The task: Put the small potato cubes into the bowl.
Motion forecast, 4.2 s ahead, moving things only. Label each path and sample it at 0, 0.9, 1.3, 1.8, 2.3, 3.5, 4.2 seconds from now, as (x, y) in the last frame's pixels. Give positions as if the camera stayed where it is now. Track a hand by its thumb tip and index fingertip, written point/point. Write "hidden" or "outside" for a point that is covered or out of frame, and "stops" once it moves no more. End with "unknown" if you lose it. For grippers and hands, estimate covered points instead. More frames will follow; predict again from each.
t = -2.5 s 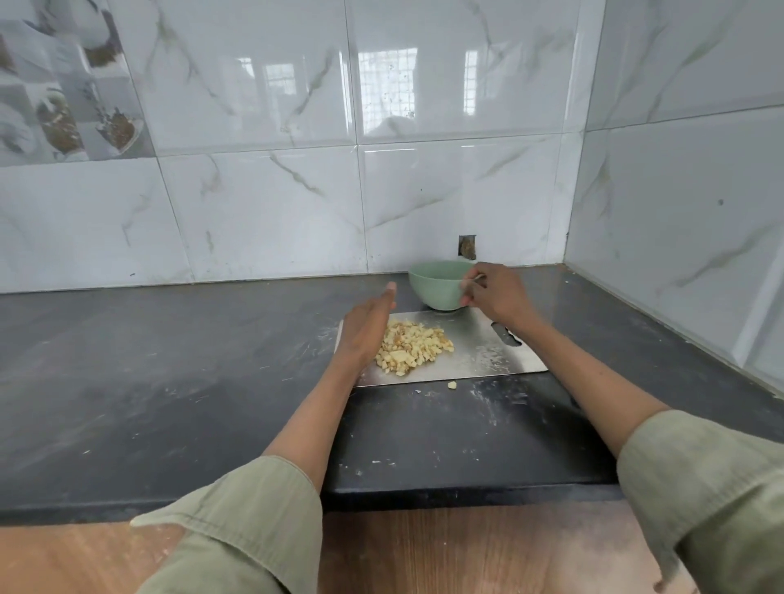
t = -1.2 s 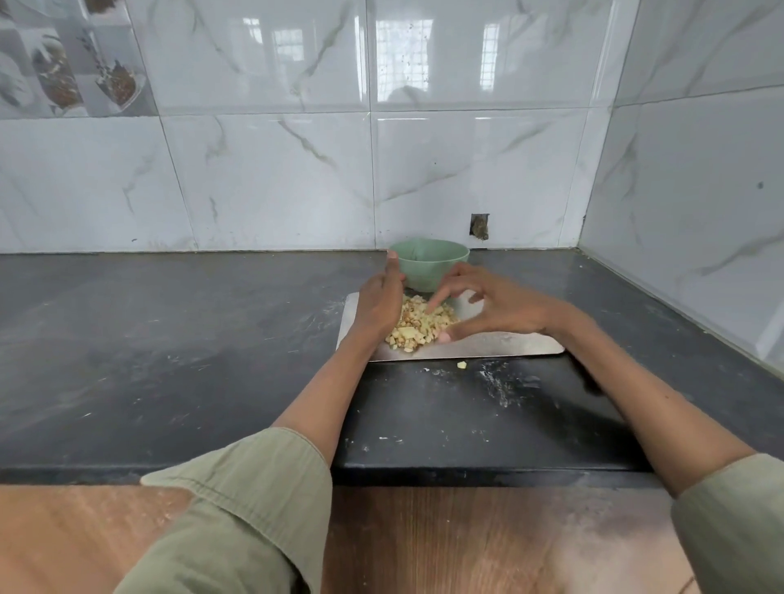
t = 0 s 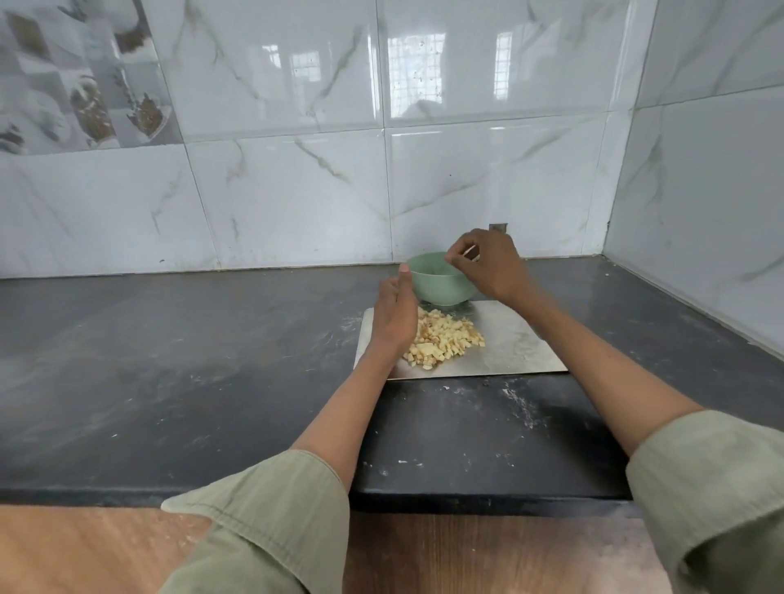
pile of small potato cubes: (442, 338) (430, 336) (425, 338) (435, 310) (457, 276) (443, 334) (443, 334)
left hand: (404, 267)/(413, 284) (404, 263)/(413, 287) (400, 265)/(429, 292) (390, 266)/(421, 288) (386, 251)/(405, 262) (396, 251)/(412, 263) (382, 252)/(396, 271)
right hand: (452, 256)/(452, 263) (410, 349)/(401, 310) (403, 330)/(397, 308) (416, 284)/(418, 294) (453, 245)/(447, 266) (440, 252)/(435, 256) (423, 260)/(422, 286)

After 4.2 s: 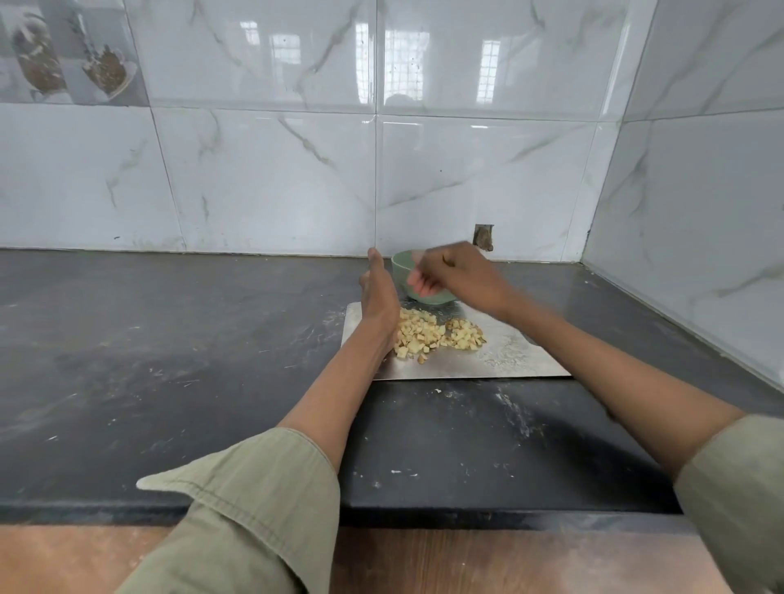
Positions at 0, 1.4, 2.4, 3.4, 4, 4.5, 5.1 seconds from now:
pile of small potato cubes: (431, 334) (405, 332) (437, 285) (438, 337) stops
left hand: (372, 244)/(382, 266) (363, 251)/(397, 274) (366, 248)/(366, 267) (385, 254)/(393, 269) (387, 248)/(399, 267) (388, 251)/(398, 261) (379, 247)/(387, 260)
right hand: (417, 256)/(414, 284) (393, 342)/(386, 324) (426, 255)/(427, 278) (407, 239)/(413, 258) (410, 243)/(420, 250) (395, 238)/(412, 259) (419, 241)/(410, 243)

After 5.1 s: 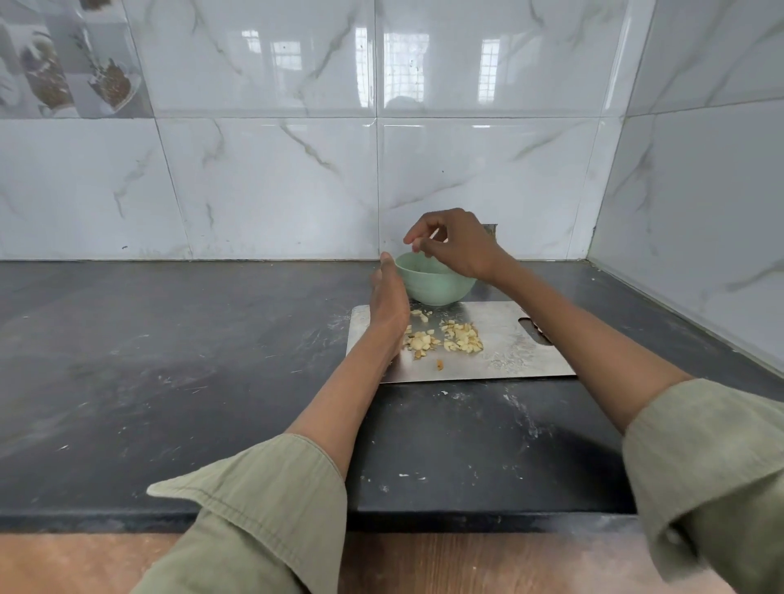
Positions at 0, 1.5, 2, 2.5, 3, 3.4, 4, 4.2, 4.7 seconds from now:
pile of small potato cubes: (443, 338) (446, 339) (439, 337) (429, 339) (418, 336) (412, 332) (431, 313) (437, 307) (453, 291)
left hand: (382, 250)/(390, 262) (374, 256)/(389, 275) (384, 252)/(390, 272) (384, 257)/(408, 276) (366, 252)/(383, 271) (367, 253)/(390, 271) (371, 256)/(395, 277) (373, 256)/(390, 274) (376, 253)/(388, 270)
right hand: (422, 243)/(413, 245) (449, 325)/(450, 311) (467, 346)/(451, 317) (438, 356)/(415, 313) (398, 354)/(399, 335) (401, 337)/(402, 320) (395, 331)/(409, 334) (400, 325)/(414, 331) (439, 266)/(446, 280)

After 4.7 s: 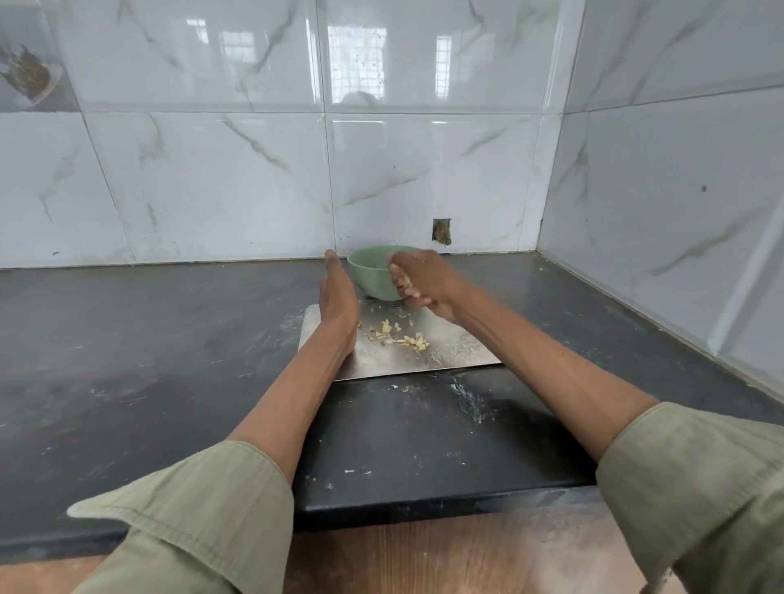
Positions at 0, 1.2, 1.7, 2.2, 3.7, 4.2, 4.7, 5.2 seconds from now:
pile of small potato cubes: (405, 287) (399, 336) (399, 336) (381, 333) (395, 338) (376, 336) (386, 332) (401, 246)
left hand: (327, 251)/(342, 268) (328, 249)/(345, 269) (326, 251)/(340, 270) (324, 254)/(347, 272) (360, 253)/(402, 291) (352, 251)/(397, 288) (341, 250)/(389, 283) (327, 251)/(377, 277)
right hand: (390, 262)/(397, 275) (392, 243)/(382, 246) (422, 308)/(404, 315) (401, 317)/(361, 328) (414, 339)/(402, 319) (372, 348)/(369, 336) (393, 328)/(383, 331) (401, 242)/(396, 239)

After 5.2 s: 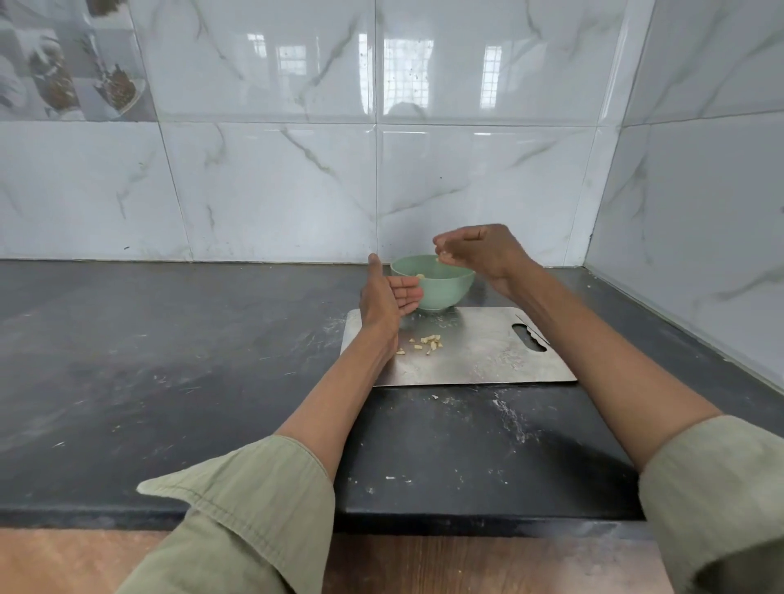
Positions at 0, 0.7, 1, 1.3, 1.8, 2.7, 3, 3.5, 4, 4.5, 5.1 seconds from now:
pile of small potato cubes: (447, 256) (427, 343) (427, 343) (430, 343) (420, 344) (416, 347) (413, 347) (409, 346) (415, 310) (421, 277) (421, 277)
right hand: (446, 252)/(441, 249) (447, 266)/(438, 266) (433, 281)/(424, 281) (443, 327)/(419, 335) (431, 348)/(417, 340) (419, 357)/(412, 342) (399, 351)/(395, 346) (407, 347)/(400, 348) (429, 304)/(424, 297) (454, 264)/(443, 265) (427, 327)/(412, 322)

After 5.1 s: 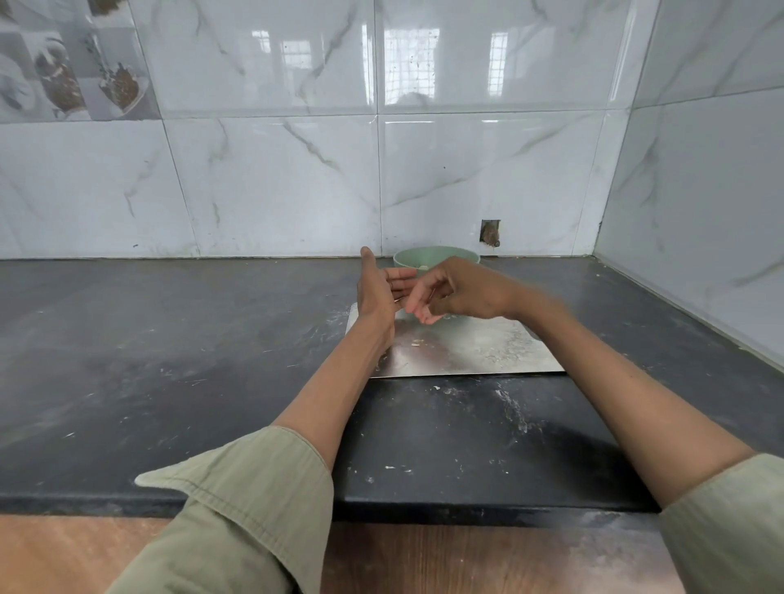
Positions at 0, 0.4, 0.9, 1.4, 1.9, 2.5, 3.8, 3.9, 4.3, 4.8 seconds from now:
green bowl: (436, 263) (436, 263) (436, 263) (436, 263) (436, 263) (436, 263) (439, 240) (439, 243) (442, 253) (444, 260)
pile of small potato cubes: (424, 267) (424, 267) (424, 267) (424, 267) (424, 267) (424, 267) (434, 267) (435, 269) stops
left hand: (367, 252)/(418, 279) (368, 251)/(418, 278) (369, 252)/(418, 280) (368, 250)/(420, 277) (377, 248)/(418, 276) (396, 254)/(417, 277) (404, 273)/(402, 283) (404, 271)/(402, 283) (412, 271)/(408, 281) (387, 292)/(377, 298)
right hand: (429, 318)/(414, 313) (425, 339)/(411, 328) (425, 336)/(411, 337) (444, 256)/(434, 251) (467, 266)/(443, 266) (481, 257)/(473, 259) (574, 321)/(578, 320) (568, 320)/(577, 320) (567, 319)/(571, 315) (528, 321)/(543, 315)

